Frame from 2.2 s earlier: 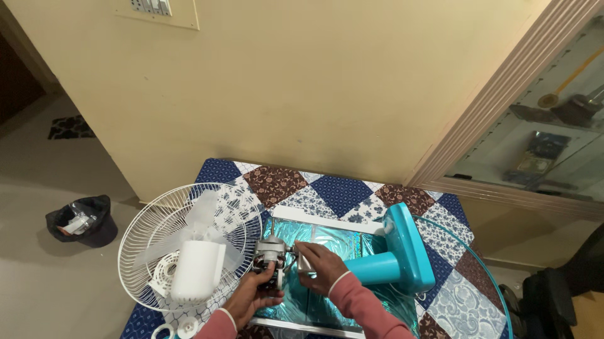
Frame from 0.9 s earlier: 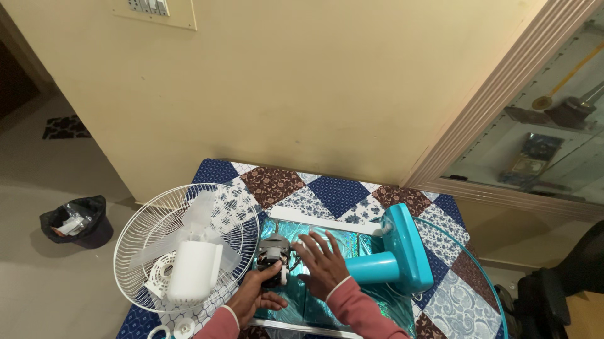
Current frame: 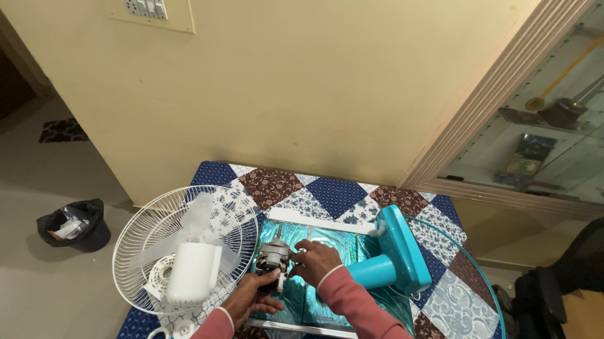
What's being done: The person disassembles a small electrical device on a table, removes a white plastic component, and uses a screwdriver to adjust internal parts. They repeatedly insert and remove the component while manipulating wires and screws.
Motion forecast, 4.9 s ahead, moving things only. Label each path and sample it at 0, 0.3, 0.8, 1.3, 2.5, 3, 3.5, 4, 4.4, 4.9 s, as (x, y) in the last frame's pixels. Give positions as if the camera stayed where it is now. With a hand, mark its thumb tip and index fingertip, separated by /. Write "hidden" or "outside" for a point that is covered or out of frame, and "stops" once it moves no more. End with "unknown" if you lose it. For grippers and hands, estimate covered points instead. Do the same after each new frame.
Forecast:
metal fan motor: (273, 260) (273, 259) (275, 259) (276, 258) (273, 261) (276, 268) (277, 273) stops
white plastic neck bracket: (304, 263) (305, 263) (307, 264) hidden (315, 270) stops
left hand: (275, 269)/(280, 283) (273, 266)/(281, 281) (275, 263)/(283, 284) (276, 265)/(283, 286) (278, 263)/(282, 286) (282, 274)/(283, 293) (280, 280)/(282, 299) (278, 278)/(281, 301) (272, 274)/(286, 301) (273, 277)/(282, 299)
right hand: (292, 273)/(295, 264) (292, 273)/(293, 258) (296, 273)/(298, 261) (297, 273)/(299, 262) (311, 284)/(309, 274) (339, 289)/(336, 279) (343, 288)/(338, 277) (316, 307)/(318, 297) (280, 291)/(281, 298) (281, 290)/(281, 293)

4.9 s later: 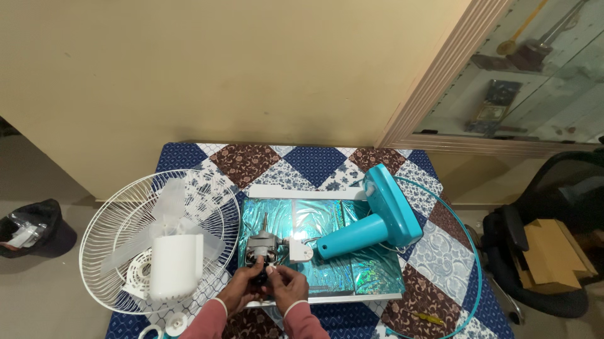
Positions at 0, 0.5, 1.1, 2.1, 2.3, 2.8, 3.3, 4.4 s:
metal fan motor: (261, 253) (268, 259) (271, 256) (269, 256) (272, 255) (266, 250) (267, 248) (271, 236)
white plastic neck bracket: (300, 251) (301, 262) (298, 262) (299, 261) (302, 262) (301, 258) (306, 253) (314, 237)
left hand: (259, 257)/(271, 277) (272, 275)/(270, 280) (275, 277)/(272, 273) (270, 266)/(276, 277) (271, 264)/(276, 276) (273, 254)/(271, 275) (271, 258)/(272, 270) (272, 244)/(282, 261)
right hand: (269, 269)/(269, 271) (277, 285)/(277, 277) (285, 275)/(277, 275) (289, 266)/(281, 276) (290, 271)/(286, 278) (283, 281)/(287, 275) (283, 270)/(281, 271) (294, 247)/(291, 247)

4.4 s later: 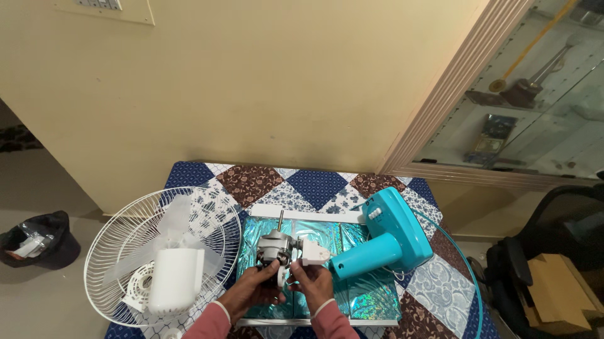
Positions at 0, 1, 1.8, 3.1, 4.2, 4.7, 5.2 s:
left hand: (275, 262)/(284, 280) (272, 247)/(277, 271) (275, 250)/(278, 272) (273, 248)/(277, 272) (271, 242)/(274, 262) (271, 244)/(271, 264) (274, 270)/(259, 270)
right hand: (296, 266)/(292, 266) (294, 265)/(296, 266) (293, 261)/(315, 250) (293, 273)/(296, 251) (295, 256)/(289, 249) (279, 278)/(293, 256) (277, 278)/(282, 237)

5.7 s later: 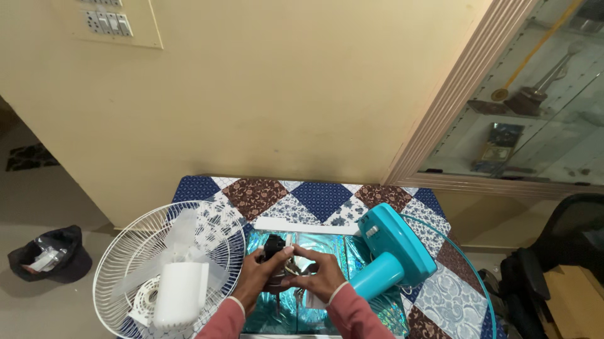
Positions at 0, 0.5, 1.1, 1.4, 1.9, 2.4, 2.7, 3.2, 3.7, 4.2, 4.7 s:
metal fan motor: (277, 258) (274, 259) (272, 260) (270, 257) (270, 254) (268, 254) (269, 259) (274, 262) (281, 266) (304, 275) (319, 294)
white plastic neck bracket: (311, 296) (318, 290) (320, 287) (314, 274) (310, 273) (309, 274) (316, 272) (314, 268) (323, 276) (347, 285) (361, 306)
left hand: (287, 253)/(283, 256) (284, 260)/(279, 252) (288, 269)/(280, 247) (288, 266)/(275, 241) (285, 262)/(276, 241) (284, 261)/(274, 242) (287, 272)/(276, 242) (292, 282)/(282, 247) (297, 277)/(288, 250) (320, 290)/(313, 262) (336, 315)/(327, 280)
right hand: (288, 285)/(291, 248) (299, 261)/(298, 251) (301, 260)/(297, 246) (303, 292)/(299, 247) (302, 292)/(301, 258) (303, 293)/(300, 251) (308, 288)/(308, 260) (314, 246)/(317, 271) (327, 253)/(331, 254) (310, 326)/(325, 303) (336, 335)/(348, 324)

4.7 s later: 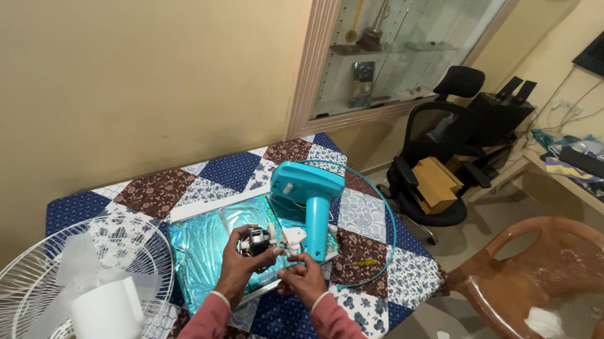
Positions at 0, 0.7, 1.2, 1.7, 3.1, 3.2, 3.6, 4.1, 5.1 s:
metal fan motor: (257, 244) (267, 249) (241, 243) (227, 247) (211, 239) (208, 241) (221, 266) (222, 264) (203, 259)
white plastic neck bracket: (294, 236) hidden hidden hidden (251, 233) (245, 234) (242, 246) (246, 247) (245, 232)
left hand: (277, 252)/(260, 230) (286, 259)/(269, 235) (260, 259)/(243, 227) (249, 261)/(228, 230) (231, 254)/(214, 222) (231, 258)/(212, 225) (232, 285)/(224, 247) (222, 283)/(236, 269) (229, 263)/(193, 243)
right hand: (282, 272)/(289, 260) (290, 260)/(289, 253) (263, 246)/(263, 233) (253, 250)/(248, 239) (266, 253)/(265, 213) (259, 257)/(256, 226) (251, 263)/(238, 235) (252, 264)/(244, 237) (255, 236)/(254, 234)

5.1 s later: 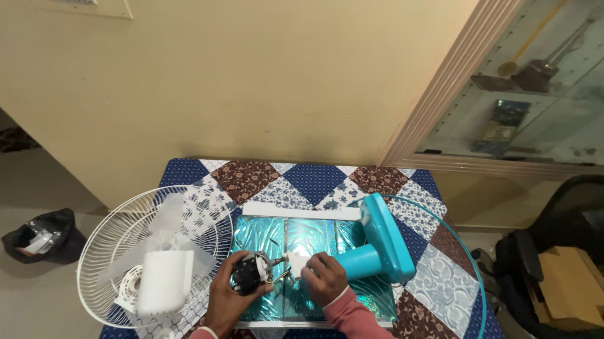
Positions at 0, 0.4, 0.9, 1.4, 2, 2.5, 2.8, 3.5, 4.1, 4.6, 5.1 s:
metal fan motor: (250, 273) (243, 274) (249, 281) (251, 283) (247, 262) (247, 262) (245, 259) (251, 267) (249, 276) stops
white plastic neck bracket: (298, 264) (294, 267) (299, 273) (296, 273) (290, 271) (289, 274) (288, 269) (288, 278) (287, 279) (288, 283) (288, 277)
left hand: (271, 289)/(248, 253) (264, 291)/(243, 251) (269, 303)/(252, 259) (264, 301)/(249, 262) (249, 282)/(246, 247) (246, 282)/(246, 246) (247, 279)/(243, 245) (266, 287)/(258, 253) (254, 289)/(256, 264) (254, 292)/(255, 269) (261, 291)/(253, 262)
right hand: (306, 271)/(306, 270) (300, 286)/(302, 270) (294, 293)/(297, 260) (291, 293)/(292, 256) (285, 292)/(294, 258) (281, 294)/(293, 261) (282, 288)/(297, 258) (278, 300)/(285, 262) (278, 304)/(283, 265) (286, 303)/(286, 266) (281, 293)/(280, 267)

